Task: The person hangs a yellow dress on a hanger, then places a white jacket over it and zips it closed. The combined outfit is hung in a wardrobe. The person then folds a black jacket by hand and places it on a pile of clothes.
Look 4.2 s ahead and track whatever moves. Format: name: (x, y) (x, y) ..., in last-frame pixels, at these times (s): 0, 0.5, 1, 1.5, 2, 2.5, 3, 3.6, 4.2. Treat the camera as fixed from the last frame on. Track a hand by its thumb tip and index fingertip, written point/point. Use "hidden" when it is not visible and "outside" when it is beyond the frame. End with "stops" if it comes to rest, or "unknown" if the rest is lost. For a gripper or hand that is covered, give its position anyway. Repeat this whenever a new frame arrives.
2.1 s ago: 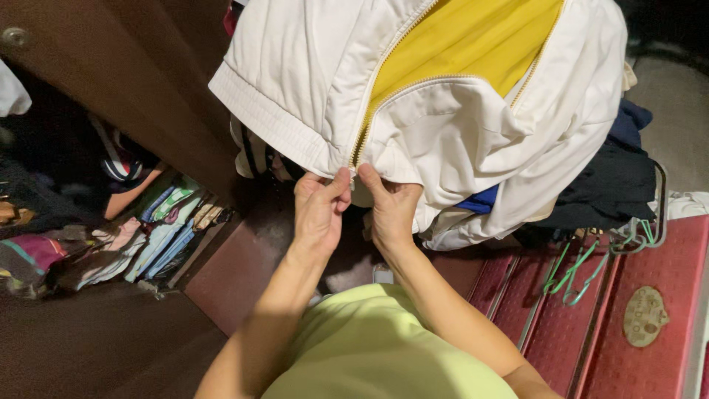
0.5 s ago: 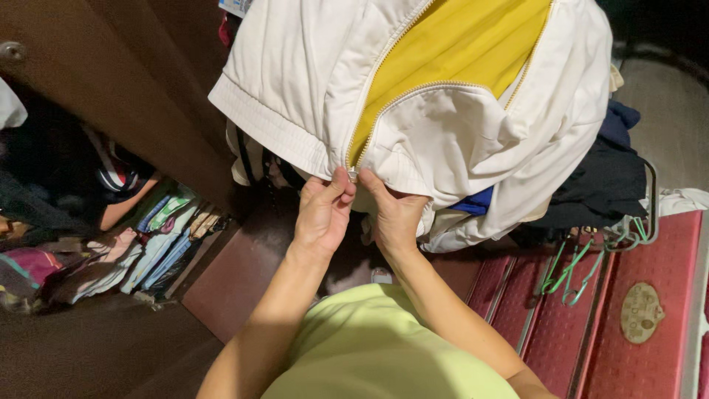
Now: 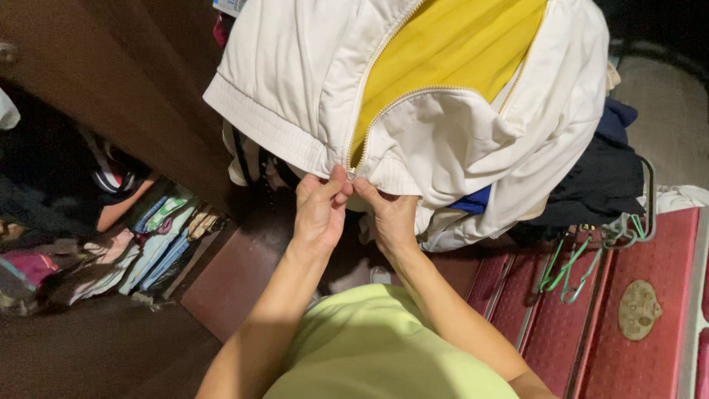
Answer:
white zip-up jacket: (423, 114) (420, 114) (413, 90) (420, 93) (432, 101) (426, 102) (426, 99) (416, 100) (400, 108)
left hand: (339, 167)/(338, 168) (326, 169)/(320, 164) (301, 165)/(298, 151) (305, 176)/(300, 164) (311, 200)/(307, 201) (282, 193)/(287, 205) (294, 201)/(293, 206) (274, 196)/(279, 184) (233, 198)/(245, 191)
right hand: (356, 183)/(367, 170) (326, 215)/(324, 213) (391, 148)/(382, 143) (321, 189)/(309, 189) (322, 188)/(311, 184) (308, 195)/(300, 190) (305, 186)/(298, 187) (293, 196)/(290, 194) (488, 36)/(486, 40)

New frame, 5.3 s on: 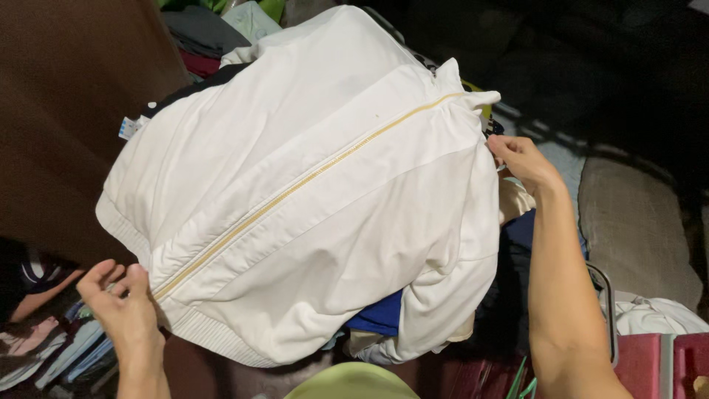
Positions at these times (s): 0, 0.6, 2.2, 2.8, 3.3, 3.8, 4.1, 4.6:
white zip-up jacket: (316, 188) (325, 184) (363, 172) (362, 180) (302, 177) (2, 255) outside outside
yellow dress: hidden hidden (464, 92) (436, 76) (276, 40) outside outside outside
black plastic hanger: hidden hidden (505, 17) outside outside outside outside outside
left hand: (140, 269)/(111, 265) (156, 271)/(128, 263) outside outside unknown
right hand: (488, 140)/(482, 152) (488, 126)/(483, 131) (571, 114)/(559, 120) (567, 109)/(549, 94) (619, 73)/(588, 103) (141, 121)/(186, 89) (72, 124)/(100, 101) outside

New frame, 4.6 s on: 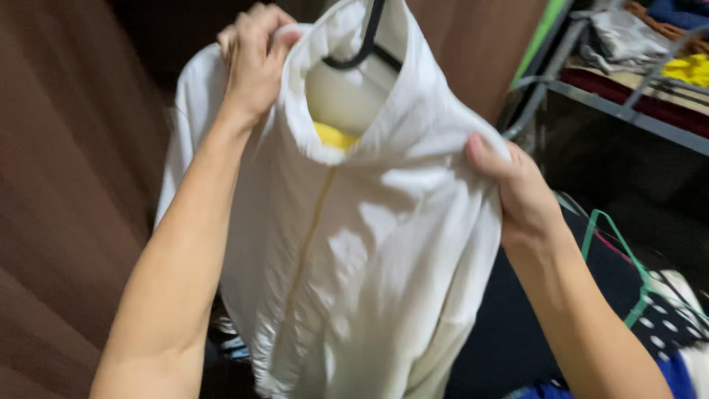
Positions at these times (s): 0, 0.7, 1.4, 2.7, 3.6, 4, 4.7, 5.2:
white zip-up jacket: (343, 227) (253, 113) (286, 113) (284, 105) (292, 108) (284, 135) (255, 95) (268, 87)
left hand: (296, 29)/(285, 29) (251, 56)/(212, 9) (290, 92)/(239, 43) (313, 168)/(323, 112) (247, 50)/outside (244, 54)/(228, 12) (302, 131)/(286, 98) (283, 181)/(287, 168)
right hand: (470, 146)/(444, 136) outside outside (329, 8)/outside outside (303, 13)/outside (289, 68)/(289, 41) (283, 133)/(284, 115)

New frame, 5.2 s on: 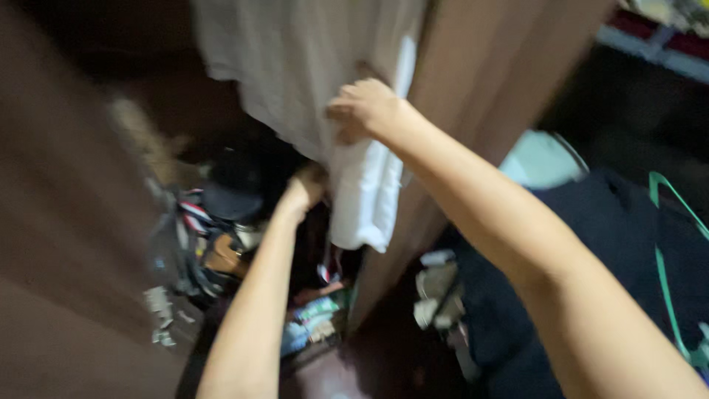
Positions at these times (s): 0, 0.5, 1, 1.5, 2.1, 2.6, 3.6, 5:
white zip-up jacket: (316, 78) (391, 179) (391, 179) hidden hidden hidden hidden hidden
left hand: (325, 176)/(326, 160) (460, 213)/(479, 198) (657, 364)/(679, 366) outside outside outside outside outside
right hand: (341, 138)/(338, 114) (468, 244)/(474, 211) outside/(676, 372) outside outside outside outside outside

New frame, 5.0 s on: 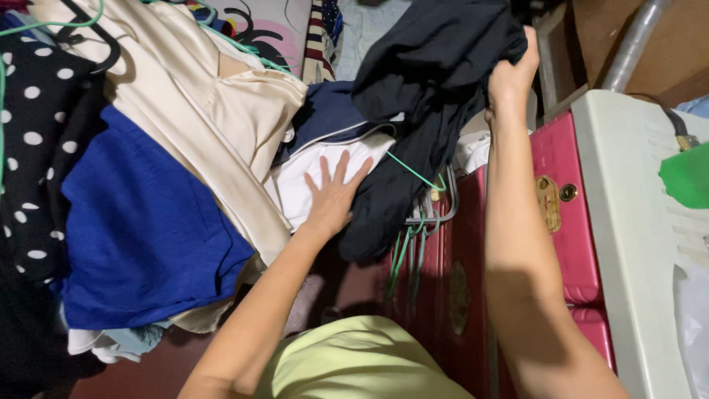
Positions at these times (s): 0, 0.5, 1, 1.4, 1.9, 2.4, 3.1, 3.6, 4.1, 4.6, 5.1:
black jacket: (432, 100) (445, 86) (416, 87) (291, 174) (227, 190) (223, 216) (197, 303) (43, 348) outside outside outside
left hand: (346, 206)/(371, 157) (374, 215)/(392, 195) (298, 142)/(309, 121) (220, 173)/(224, 154) (68, 197)/(88, 167) (101, 224)/(114, 205) (102, 311)/(126, 297) outside outside outside outside
right hand: (500, 56)/(504, 30) (522, 27)/outside (350, 58)/outside (317, 171)/(324, 128) (302, 181)/(316, 167) (197, 286)/(215, 273) (150, 346)/(141, 317) (136, 325)/(126, 324) outside outside outside

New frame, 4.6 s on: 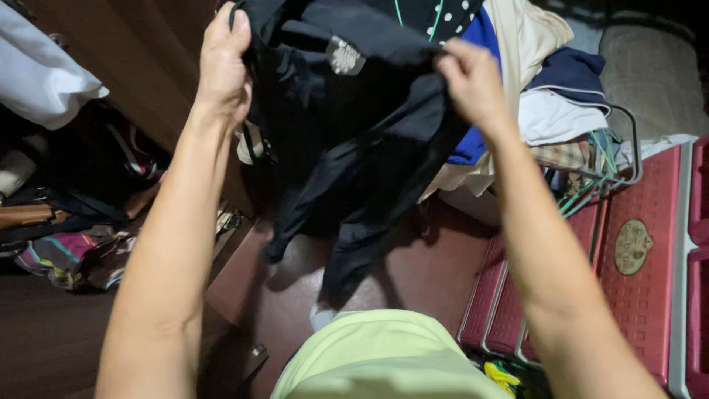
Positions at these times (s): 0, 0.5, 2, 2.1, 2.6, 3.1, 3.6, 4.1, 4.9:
black jacket: (349, 122) (393, 121) (408, 75) (405, 67) (406, 56) (403, 56) (389, 72) (387, 80) (418, 70)
left hand: (250, 11)/outside (241, 70)/(250, 48) outside outside outside outside (298, 106)/(264, 87) (286, 192)/(288, 193) (357, 96)/(355, 70)
right hand: (444, 65)/(439, 60) (510, 4)/outside outside outside outside outside (477, 7)/outside (491, 3)/outside (461, 111)/(453, 93)

